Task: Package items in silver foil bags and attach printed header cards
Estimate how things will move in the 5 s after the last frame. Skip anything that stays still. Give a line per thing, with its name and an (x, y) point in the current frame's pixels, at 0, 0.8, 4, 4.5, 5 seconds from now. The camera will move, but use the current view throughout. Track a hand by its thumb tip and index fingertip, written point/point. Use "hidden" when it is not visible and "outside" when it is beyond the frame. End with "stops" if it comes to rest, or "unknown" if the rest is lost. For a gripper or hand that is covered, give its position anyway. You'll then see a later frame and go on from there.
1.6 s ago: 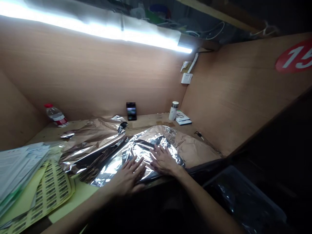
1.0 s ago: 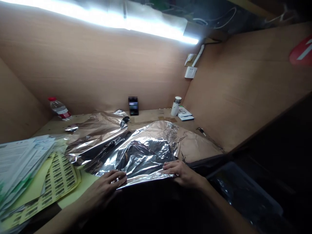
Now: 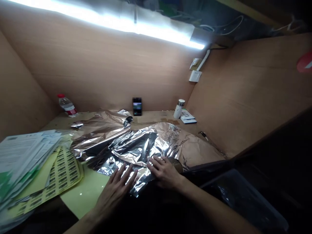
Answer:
silver foil balloon: (139, 162) (140, 160) hidden (109, 174) (136, 179)
white printed card sleeve with rainbow stripe: (19, 156) (19, 156) outside (31, 185) (102, 187)
left hand: (129, 185)/(140, 173) (127, 168)/(134, 157) outside unknown
right hand: (155, 183)/(146, 164) (156, 164)/(152, 155) unknown

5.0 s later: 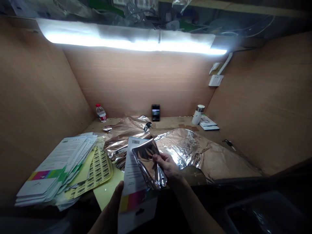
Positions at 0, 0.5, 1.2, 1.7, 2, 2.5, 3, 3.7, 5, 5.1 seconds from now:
silver foil balloon: (161, 182) (190, 192) (166, 194) (156, 188) (151, 196) (155, 176) (163, 173) hidden hidden hidden
white printed card sleeve with rainbow stripe: (136, 184) (134, 168) (134, 157) (133, 161) (130, 154) (141, 153) (158, 154) (168, 156) (172, 161) (172, 162)
left hand: (126, 178)/(146, 177) (118, 168)/(144, 155) (124, 169)/(141, 150) (132, 178)/(144, 171) (116, 157)/(134, 144) (133, 153)/(153, 144) (149, 151)/(165, 148) (164, 151)/(168, 147) (169, 178)/(171, 180) (169, 174)/(168, 180)

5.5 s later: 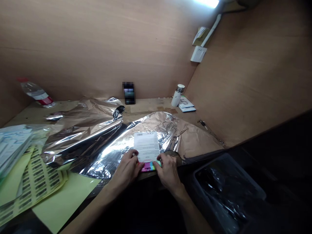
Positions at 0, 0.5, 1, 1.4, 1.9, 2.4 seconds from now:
white printed card sleeve with rainbow stripe: (147, 151) (144, 149) (138, 152) (134, 155) (134, 155) (139, 149)
left hand: (143, 161)/(138, 166) (138, 160)/(140, 161) (117, 181)/(124, 172) (33, 223)/(47, 205) (37, 223)/(51, 204) (79, 199)/(85, 185)
right hand: (155, 160)/(156, 160) (143, 179)/(140, 165) (145, 175)/(143, 162) (97, 186)/(86, 193) (86, 188)/(88, 192) (146, 154)/(147, 156)

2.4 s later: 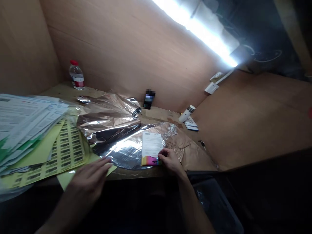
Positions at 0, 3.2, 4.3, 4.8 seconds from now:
left hand: (108, 175)/(115, 165) (150, 161)/(150, 154) (203, 226)/(202, 223) (215, 192)/(209, 190)

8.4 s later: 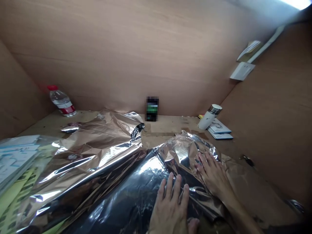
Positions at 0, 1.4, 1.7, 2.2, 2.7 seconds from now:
silver foil balloon: (190, 169) (195, 171) (195, 176) (182, 179) (146, 195)
left hand: (198, 225)/(189, 186) (194, 220)/(189, 185) (197, 221)/(189, 186) outside outside/(131, 206)
right hand: (198, 166)/(199, 154) (224, 165)/(227, 172) (214, 162)/(218, 166) (167, 216)/(156, 208) (179, 198)/(186, 195)

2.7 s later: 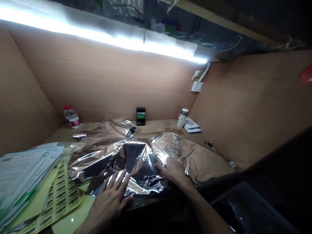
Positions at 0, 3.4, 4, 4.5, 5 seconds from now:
silver foil balloon: (139, 168) (149, 157) (177, 163) (163, 168) (163, 174)
right hand: (158, 164)/(163, 165) (180, 172)/(180, 159) (203, 157)/(203, 154) (195, 158)/(193, 150) (191, 177)/(189, 187)

